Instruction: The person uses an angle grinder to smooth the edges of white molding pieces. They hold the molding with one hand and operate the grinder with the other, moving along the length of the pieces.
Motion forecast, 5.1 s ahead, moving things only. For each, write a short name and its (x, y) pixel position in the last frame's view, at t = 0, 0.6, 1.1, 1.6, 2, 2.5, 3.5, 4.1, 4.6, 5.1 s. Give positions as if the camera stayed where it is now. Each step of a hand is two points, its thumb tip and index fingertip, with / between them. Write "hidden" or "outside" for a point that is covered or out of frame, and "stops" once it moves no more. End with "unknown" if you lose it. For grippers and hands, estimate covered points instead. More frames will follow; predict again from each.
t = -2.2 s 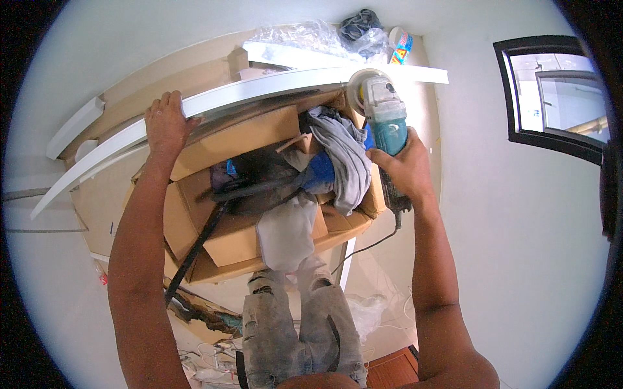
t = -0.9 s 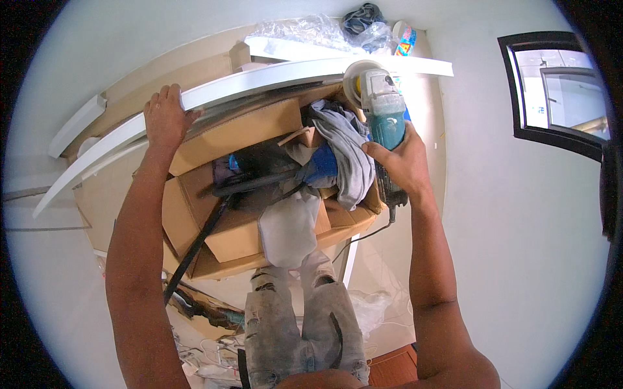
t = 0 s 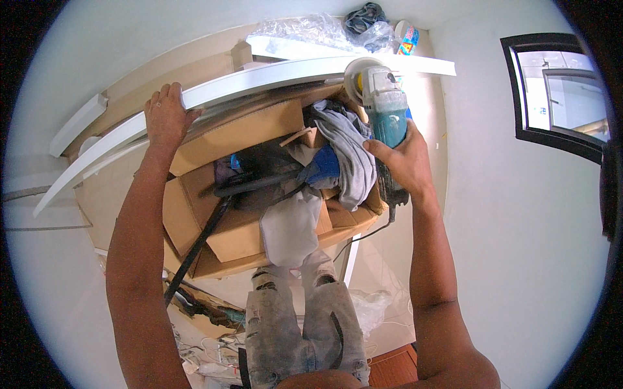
teal and silver angle grinder: (388, 122) (381, 120) (381, 117) (382, 117) (381, 119) (387, 121) (396, 139) (378, 147) (370, 145) (385, 146)
long white molding panel: (233, 84) (233, 83) (233, 84) (233, 84) (233, 84) (232, 84) (233, 92) (231, 99) stops
left hand: (192, 111)/(175, 94) (192, 111)/(176, 93) (193, 111)/(176, 93) (193, 112)/(176, 94) (193, 112)/(175, 94) (193, 111)/(176, 94) (192, 118)/(174, 103) (192, 124)/(170, 106) (192, 123)/(169, 108) (187, 125)/(169, 107)
right hand: (369, 144)/(390, 127) (358, 137)/(377, 126) (356, 133)/(380, 122) (358, 133)/(384, 123) (357, 135)/(381, 126) (364, 137)/(388, 127) (374, 155)/(394, 142) (357, 165)/(378, 150) (350, 165)/(371, 146) (363, 163)/(384, 149)

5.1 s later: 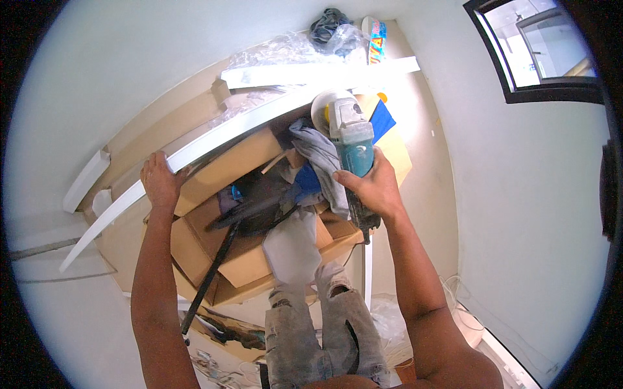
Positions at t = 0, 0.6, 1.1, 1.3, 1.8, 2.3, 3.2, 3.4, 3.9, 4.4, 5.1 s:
teal and silver angle grinder: (357, 153) (351, 153) (346, 152) (347, 152) (348, 150) (348, 151) (350, 153) (342, 155) (364, 159) (369, 151) (384, 144)
right hand: (338, 175)/(360, 155) (332, 175)/(353, 157) (332, 177)/(352, 153) (333, 176)/(353, 154) (334, 175)/(355, 154) (333, 176)/(354, 155) (334, 177)/(355, 156) (330, 181)/(351, 156) (347, 179)/(369, 160) (356, 172)/(377, 154) (368, 164)/(389, 149)

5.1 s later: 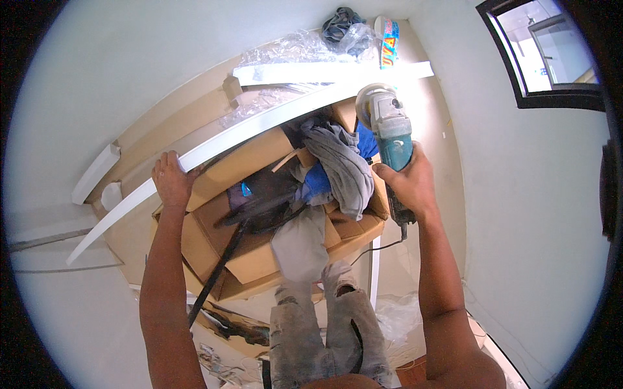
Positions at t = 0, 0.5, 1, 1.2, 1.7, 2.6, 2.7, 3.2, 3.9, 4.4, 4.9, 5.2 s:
teal and silver angle grinder: (394, 147) (391, 144) (393, 144) (384, 145) (396, 140) (440, 192) (442, 195) (437, 196) (378, 155) (364, 151) stops
long white molding panel: (225, 139) (225, 139) (225, 139) (225, 139) (225, 140) (235, 93) (242, 83) (249, 74) (236, 110) (236, 115) stops
left hand: (195, 169)/(173, 158) (195, 168)/(173, 157) (194, 169)/(173, 158) (194, 170)/(173, 157) (192, 169)/(172, 157) (286, 84)/(313, 61) (296, 78)/(324, 59) (296, 71)/(308, 51) (226, 134)/(211, 114) (228, 137)/(214, 118) stops
right hand: (378, 167)/(400, 152) (377, 166)/(398, 148) (376, 165)/(398, 147) (371, 167)/(392, 148) (382, 161)/(402, 144) (420, 203)/(438, 192) (422, 206)/(439, 195) (419, 206)/(435, 195) (362, 176)/(380, 154) (349, 171)/(370, 153) stops

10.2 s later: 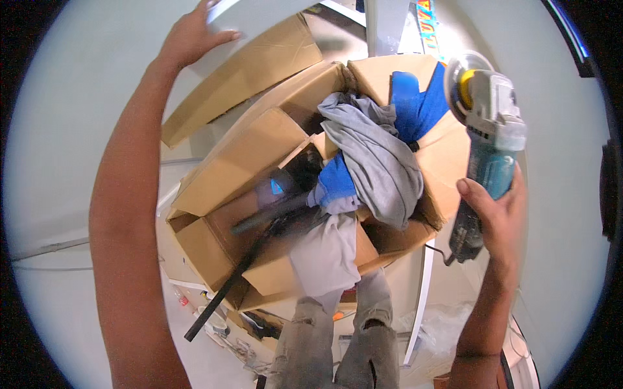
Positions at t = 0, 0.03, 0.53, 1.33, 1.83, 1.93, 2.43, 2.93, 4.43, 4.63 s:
teal and silver angle grinder: (492, 159) (494, 158) (481, 141) (396, 112) (396, 114) (390, 118) (391, 117) (379, 122) (499, 188) (518, 194)
long white molding panel: (222, 8) (216, 9) (215, 3) (231, 82) (233, 84) (234, 84) (234, 83) (233, 84) outside (222, 28)
left hand: (236, 32)/(223, 1) (225, 39)/(208, 12) (213, 51)/(187, 31) (244, 101)/(217, 87) (243, 100)/(221, 85) (243, 100)/(220, 85) (244, 99)/(220, 85) (242, 101)/(220, 83) (218, 34)/(185, 36) (244, 33)/(207, 51)
right hand: (462, 181)/(484, 153) (464, 181)/(486, 152) (454, 165)/(476, 136) (369, 147)/(402, 111) (368, 150)/(405, 114) (362, 155)/(397, 116) (363, 153)/(400, 117) (358, 159)/(390, 121) (477, 212)/(496, 191) (494, 222)/(513, 195)

